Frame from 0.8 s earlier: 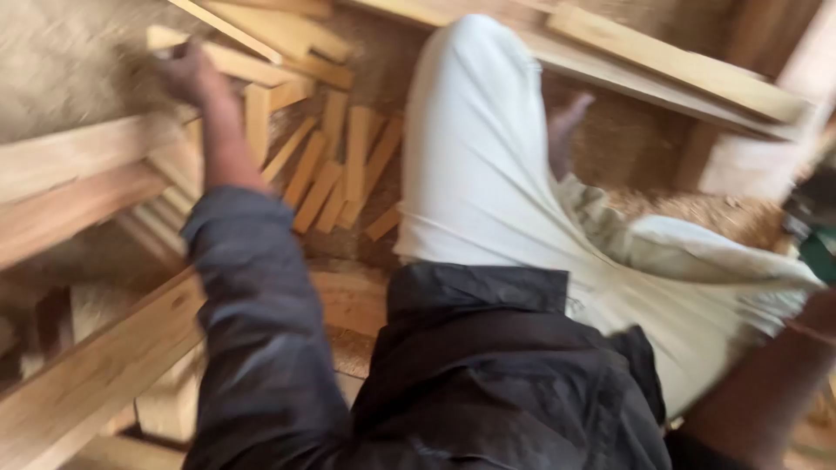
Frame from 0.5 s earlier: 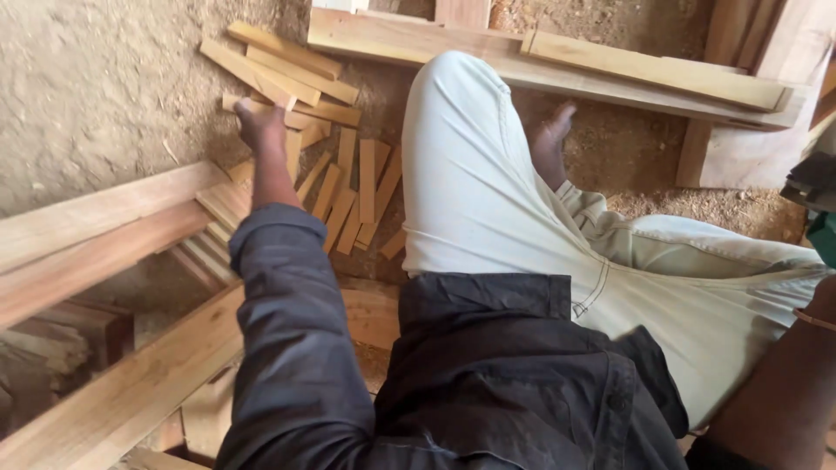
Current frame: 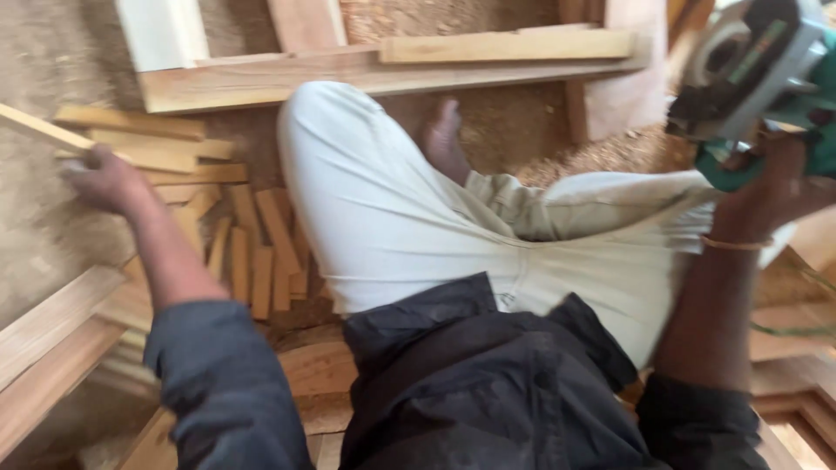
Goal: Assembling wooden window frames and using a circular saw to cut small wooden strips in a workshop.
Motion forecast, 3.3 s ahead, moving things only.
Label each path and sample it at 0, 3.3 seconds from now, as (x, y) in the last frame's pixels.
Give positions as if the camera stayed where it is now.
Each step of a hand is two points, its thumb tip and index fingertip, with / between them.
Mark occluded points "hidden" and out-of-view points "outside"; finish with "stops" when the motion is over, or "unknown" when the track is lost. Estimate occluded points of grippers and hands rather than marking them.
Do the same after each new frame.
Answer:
green circular saw: (768, 85) outside
short wooden strip: (46, 129) (571, 19)
left hand: (98, 147)/(77, 153) outside
right hand: (784, 135)/(801, 127) (814, 76)/outside

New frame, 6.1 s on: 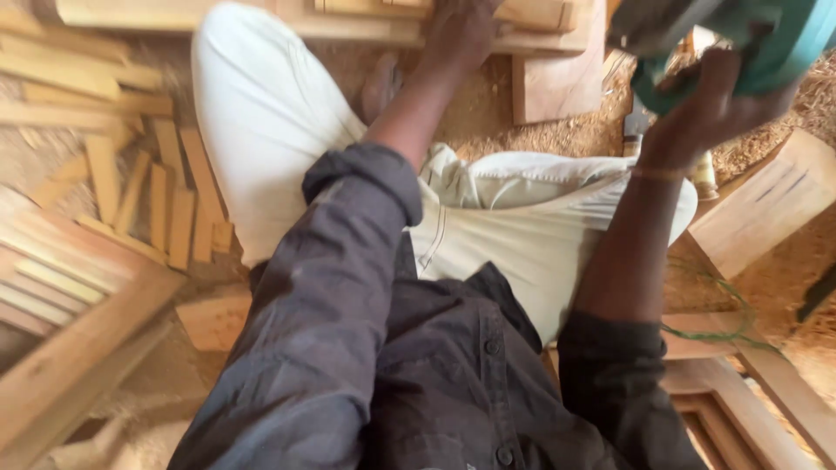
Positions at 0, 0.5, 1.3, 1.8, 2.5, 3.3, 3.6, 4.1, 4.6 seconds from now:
green circular saw: (718, 39) outside outside (835, 198) outside stops
short wooden strip: (522, 13) outside outside outside stops
left hand: (499, 25)/(498, 3) outside (176, 57)/(206, 59) outside (605, 198)/(641, 113) (575, 109)/(610, 93) (542, 73)/(531, 94) (511, 71)/(514, 84) (456, 108)/(467, 99)
right hand: (727, 46)/(763, 26) (764, 128)/(827, 112) outside (774, 259)/(794, 229) outside (588, 120)/(578, 64) (503, 103)/(510, 53) (488, 106)/(494, 66) (477, 119)/(485, 110)

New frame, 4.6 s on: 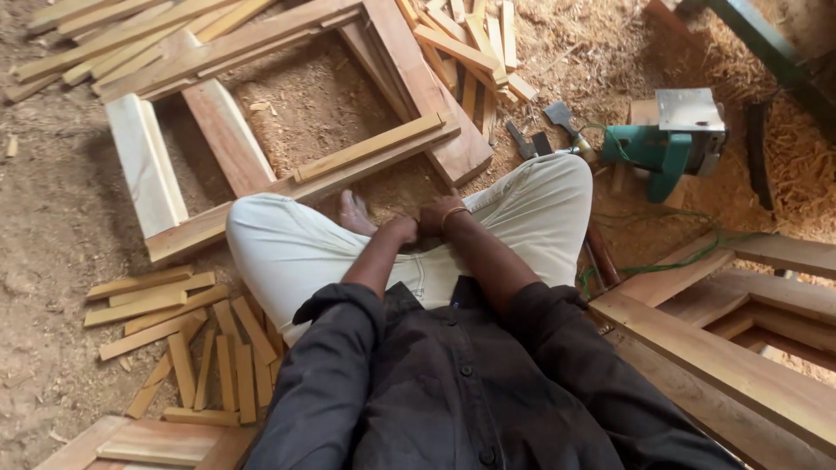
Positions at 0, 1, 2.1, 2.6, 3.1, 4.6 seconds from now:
left hand: (409, 237)/(415, 230) (422, 239)/(419, 232) (359, 66)/(350, 57) unknown
right hand: (419, 226)/(423, 221) (424, 222)/(430, 218) (435, 150)/(435, 129) (433, 151)/(438, 126) (437, 152)/(441, 128) (438, 179)/(433, 179)

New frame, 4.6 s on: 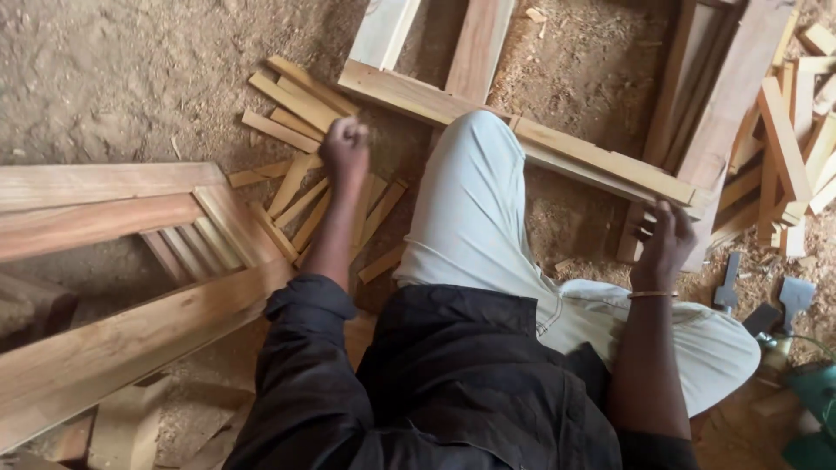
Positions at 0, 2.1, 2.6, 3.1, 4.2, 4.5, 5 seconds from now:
pair of yellow wooden strips: (313, 94) (648, 61) (609, 86) (623, 95) (726, 144) (680, 121) (649, 116)
left hand: (366, 127)/(360, 118) (664, 82)/(704, 89) (647, 139)/(659, 142) (644, 130)/(663, 124) (752, 112)/(757, 107) (666, 75)/(656, 60) (586, 84)/(569, 82)

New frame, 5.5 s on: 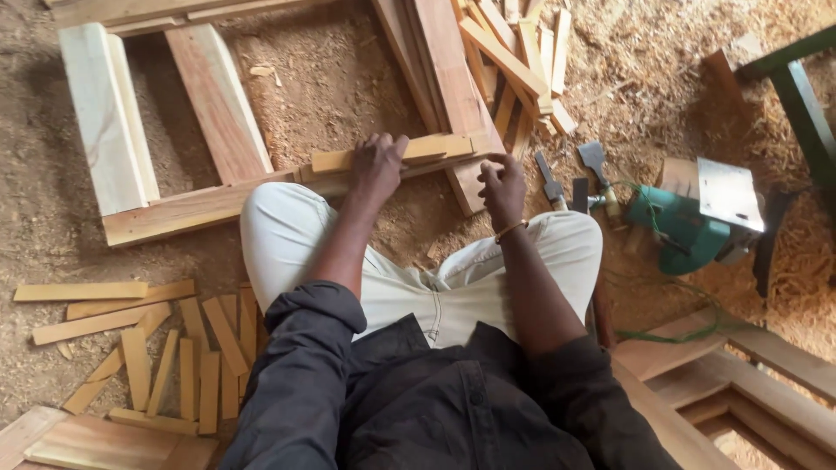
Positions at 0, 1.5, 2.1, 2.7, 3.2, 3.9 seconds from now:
left hand: (403, 156)/(398, 148) (414, 160)/(413, 134) (417, 153)/(420, 131) (424, 170)/(409, 124) (422, 164)/(407, 120) (420, 164)/(403, 119)
right hand: (480, 161)/(484, 153) (454, 155)/(447, 163) (450, 163)/(442, 170) (448, 149)/(442, 158) (654, 212)/(638, 207) (696, 244)/(688, 233)

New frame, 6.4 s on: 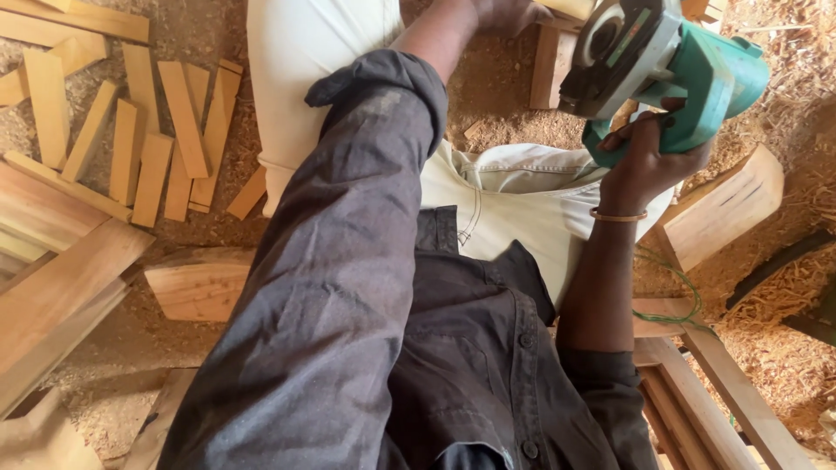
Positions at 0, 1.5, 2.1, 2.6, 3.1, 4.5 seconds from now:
green circular saw: (666, 78) (723, 16) (801, 103) outside outside (829, 118)
pair of yellow wooden strips: (562, 9) hidden outside outside outside outside
right hand: (648, 116)/(669, 101) (723, 10)/outside (747, 141)/(787, 137) (760, 150)/(798, 150) (762, 162)/(798, 163) (736, 141)/(767, 137)

